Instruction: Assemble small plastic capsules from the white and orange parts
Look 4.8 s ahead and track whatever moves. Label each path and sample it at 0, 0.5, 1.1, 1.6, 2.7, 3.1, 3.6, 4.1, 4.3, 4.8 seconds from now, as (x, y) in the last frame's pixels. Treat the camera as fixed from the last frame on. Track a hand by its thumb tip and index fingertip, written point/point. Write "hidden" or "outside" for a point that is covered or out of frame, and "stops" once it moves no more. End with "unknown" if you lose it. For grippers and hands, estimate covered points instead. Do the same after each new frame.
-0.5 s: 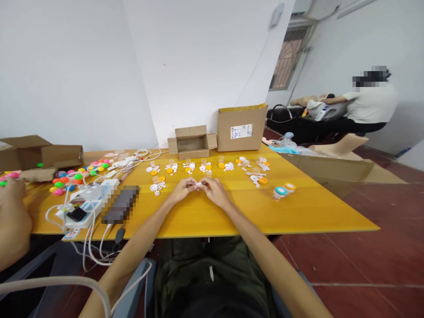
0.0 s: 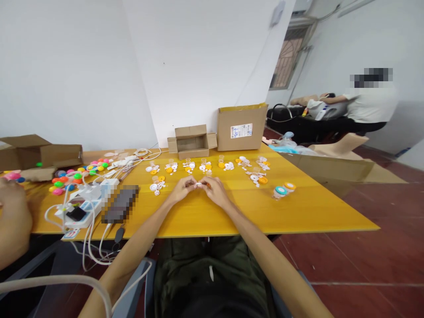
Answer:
small white plastic part: (199, 184) (200, 182) (206, 177) (205, 177) (199, 183) (199, 182) (198, 185) stops
orange capsule body: hidden hidden hidden (204, 185) (195, 187) (196, 188) stops
right hand: (198, 185)/(197, 188) (199, 183)/(197, 187) (205, 177)/(203, 179) (203, 177)/(204, 180) (198, 182)/(195, 183) (197, 182)/(195, 184) (197, 185)/(194, 185) stops

